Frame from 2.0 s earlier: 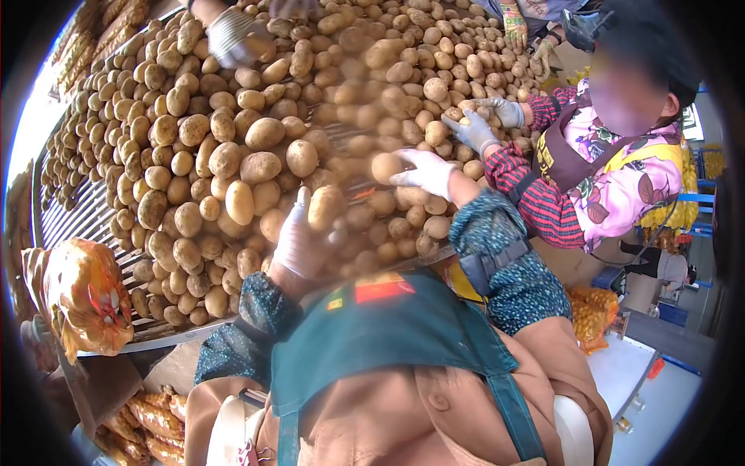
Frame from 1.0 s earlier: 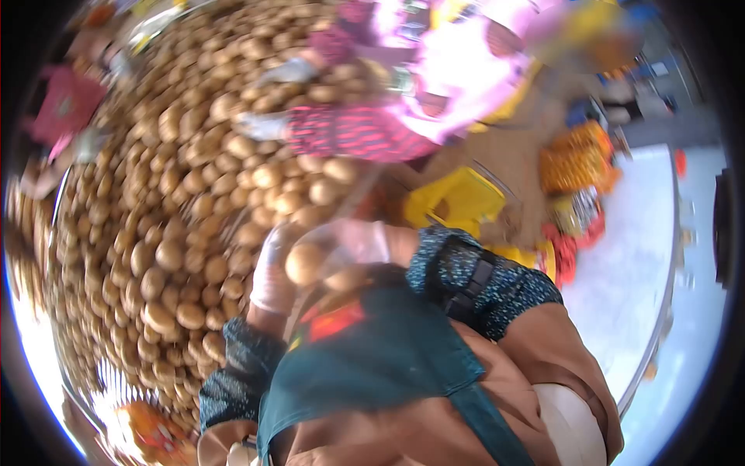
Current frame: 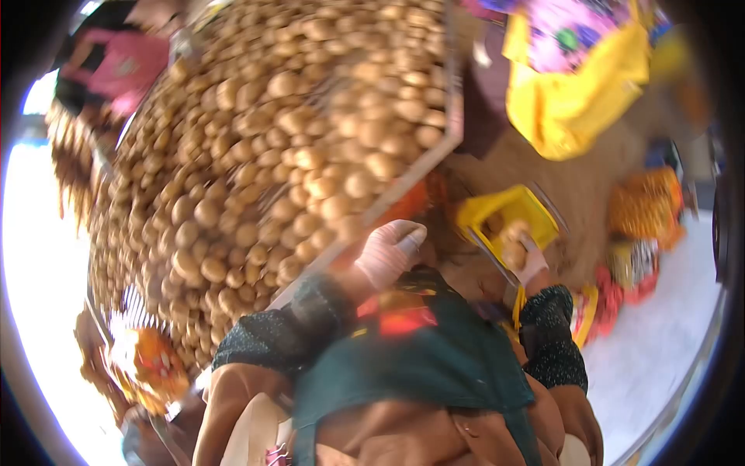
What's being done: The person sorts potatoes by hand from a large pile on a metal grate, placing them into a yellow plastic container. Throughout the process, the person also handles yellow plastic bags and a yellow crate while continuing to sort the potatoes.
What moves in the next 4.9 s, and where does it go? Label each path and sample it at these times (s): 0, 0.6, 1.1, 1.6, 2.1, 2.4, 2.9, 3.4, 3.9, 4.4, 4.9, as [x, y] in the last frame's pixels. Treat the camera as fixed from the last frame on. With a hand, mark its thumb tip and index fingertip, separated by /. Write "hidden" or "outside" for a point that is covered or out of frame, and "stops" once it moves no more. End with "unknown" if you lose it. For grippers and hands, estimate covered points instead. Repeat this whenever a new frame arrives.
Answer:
pair of round potatoes: hidden hidden [230, 294] [209, 281] [191, 271] [182, 255] [199, 245] [279, 206] [419, 237] [518, 247] hidden
pair of large potatoes: hidden hidden [206, 210] [209, 211] [217, 179] [220, 192] [248, 189] [346, 199] [456, 252] [519, 263] hidden
left hand: [424, 233]/[425, 232] [274, 222]/[264, 198] [212, 281]/[222, 273] [192, 281]/[214, 253] [172, 266]/[199, 242] [165, 253]/[192, 229] [177, 238]/[208, 214] [257, 190]/[295, 183] [417, 212]/[437, 209] [495, 261]/[505, 244] [295, 252]/[292, 237]
right hand: [522, 233]/[513, 232] [312, 215]/[303, 201] [239, 249]/[243, 222] [195, 234]/[196, 198] [194, 187]/[200, 180] [190, 195]/[199, 189] [227, 199]/[226, 178] [327, 181]/[325, 172] [481, 263]/[464, 219] [539, 265]/[530, 258] [472, 221]/[466, 216]

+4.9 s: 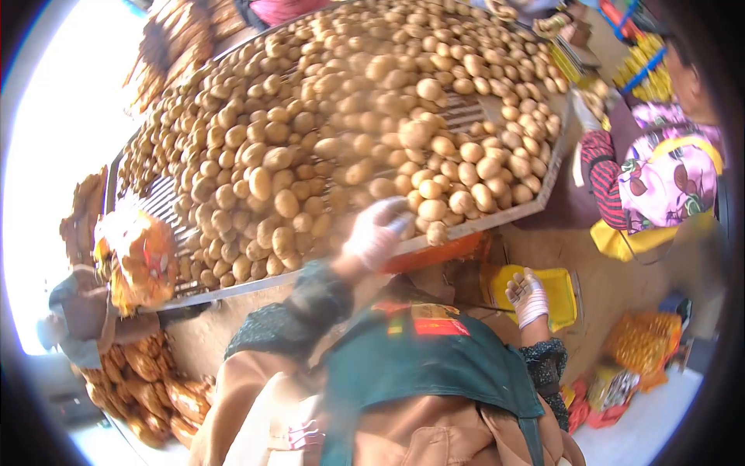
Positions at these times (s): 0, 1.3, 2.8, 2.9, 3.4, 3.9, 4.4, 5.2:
handful of potatoes: hidden [279, 153] [446, 241] [470, 269] [551, 315] hidden hidden hidden
left hand: [407, 219]/[406, 207] [291, 200]/[278, 192] [438, 212]/[446, 208] [471, 236]/[477, 236] [559, 288]/[555, 299] [403, 206]/[400, 194] [325, 185]/[329, 157] [373, 130]/[387, 129]
right hand: [529, 274]/[524, 269] [275, 175]/[294, 154] [462, 218]/[445, 221] [488, 252]/[469, 247] [555, 335]/[551, 325] [525, 263]/[523, 258] [423, 143]/[421, 112] [437, 120]/[409, 126]

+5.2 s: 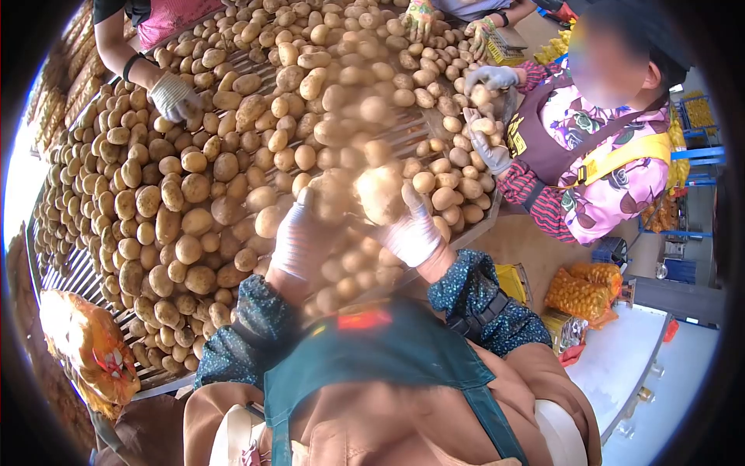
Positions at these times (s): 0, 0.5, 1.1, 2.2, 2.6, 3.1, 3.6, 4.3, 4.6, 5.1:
large lumpy potato: [381, 193] [404, 161] [485, 49] hidden hidden hidden hidden hidden hidden hidden
tan potato: [332, 196] [374, 167] [466, 46] hidden hidden hidden hidden hidden hidden hidden
small oval potato: hidden hidden hidden hidden hidden [273, 200] [287, 181] hidden hidden hidden
rough brown potato: hidden hidden hidden hidden hidden hidden hidden [394, 201] [414, 242] [380, 221]
left hand: [333, 203]/[343, 188] [341, 196]/[335, 170] [328, 210]/[314, 184] [328, 205]/[314, 181] [332, 198]/[320, 174] [224, 253]/[212, 241] [238, 209]/[224, 184] [301, 179]/[292, 161] [341, 187]/[337, 162] [364, 212]/[374, 207]
right hand: [407, 181]/[366, 178] [437, 151]/[390, 141] [506, 46]/[481, 44] [426, 47]/[425, 44] [380, 156]/[375, 143] [288, 196]/[282, 179] [285, 191]/[281, 169] [398, 174]/[390, 183] [413, 217]/[407, 220] [390, 229]/[381, 202]

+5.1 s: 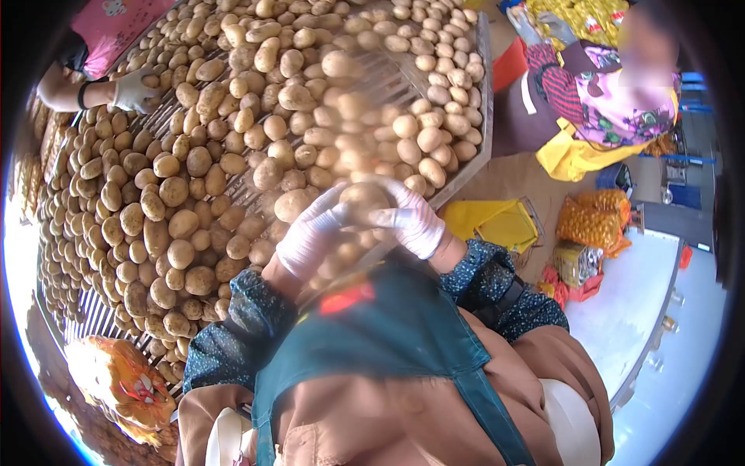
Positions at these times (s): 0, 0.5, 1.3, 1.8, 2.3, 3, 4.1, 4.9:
rough brown potato: [364, 204] [455, 211] hidden hidden hidden hidden hidden hidden
handful of smooth potatoes: hidden hidden hidden hidden hidden hidden [441, 128] [408, 169]
left hand: [342, 201]/[356, 188] [327, 234]/[327, 219] [337, 284]/[305, 232] [354, 254]/[333, 212] [349, 206]/[334, 167] [335, 132]/[306, 88] [344, 253]/[333, 214] [301, 203]/[326, 186]
right hand: [376, 212]/[362, 181] [471, 207]/[453, 197] [432, 234]/[445, 198] [383, 197]/[389, 157] [429, 138]/[446, 108] [378, 98]/[394, 81] [443, 130]/[437, 116] [363, 151]/[361, 143]

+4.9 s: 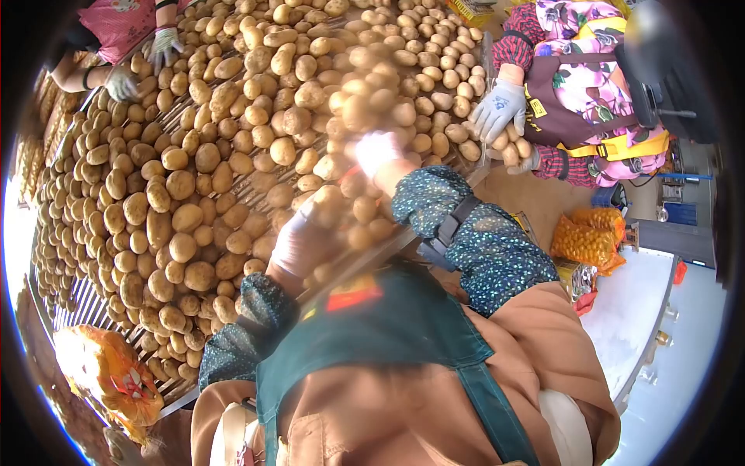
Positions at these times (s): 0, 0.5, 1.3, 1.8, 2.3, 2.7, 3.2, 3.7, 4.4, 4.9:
handful of smooth potatoes: [414, 178] [385, 209] [489, 263] hidden hidden hidden hidden hidden hidden hidden
oval potato: [327, 207] [329, 216] [467, 255] hidden hidden hidden hidden hidden hidden hidden
brown potato: hidden hidden hidden hidden [302, 286] [249, 310] hidden hidden hidden hidden
pair of pale potatoes: hidden hidden hidden hidden hidden hidden hidden [320, 218] [333, 228] [395, 238]
pair of brown potatoes: hidden hidden hidden hidden hidden hidden hidden hidden [302, 243] [340, 256]
left hand: [311, 203]/[336, 190] [304, 198]/[341, 207] [405, 228]/[389, 222] [361, 202]/[345, 186] [289, 266]/[294, 261] [250, 318]/[242, 312] [273, 313]/[237, 308] [280, 268]/[262, 254] [317, 257]/[302, 234] [325, 248]/[340, 217]
right hand: [369, 161]/[367, 152] [395, 184]/[371, 189] [507, 251]/[479, 247] [493, 225]/[503, 218] [420, 163]/[417, 141] [328, 255]/[319, 249] [297, 278]/[278, 268] [334, 216]/[319, 202] [342, 244]/[334, 224] [405, 222]/[374, 221]

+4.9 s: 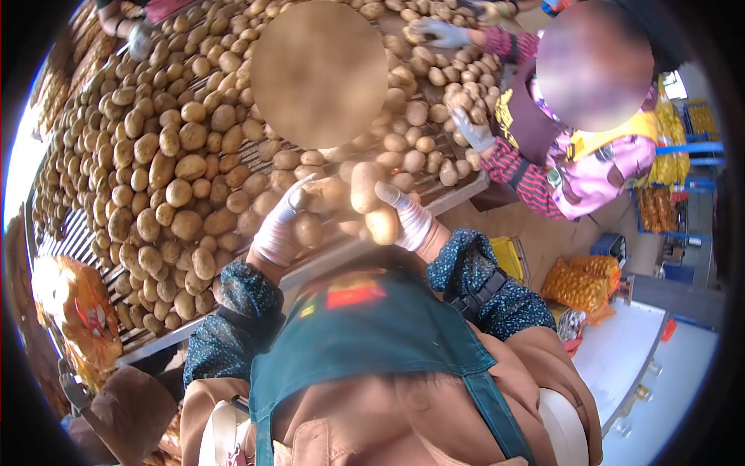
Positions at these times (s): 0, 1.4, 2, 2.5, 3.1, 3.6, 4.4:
left hand: [302, 189]/[325, 176] [394, 230]/[390, 222] [200, 184]/[190, 162] [191, 133]/[174, 108] [239, 121]/[221, 99] [263, 96]/[264, 97] [250, 91]/[262, 88]
right hand: [384, 183]/[356, 188] [463, 232]/[467, 217] [418, 181]/[424, 160] stops

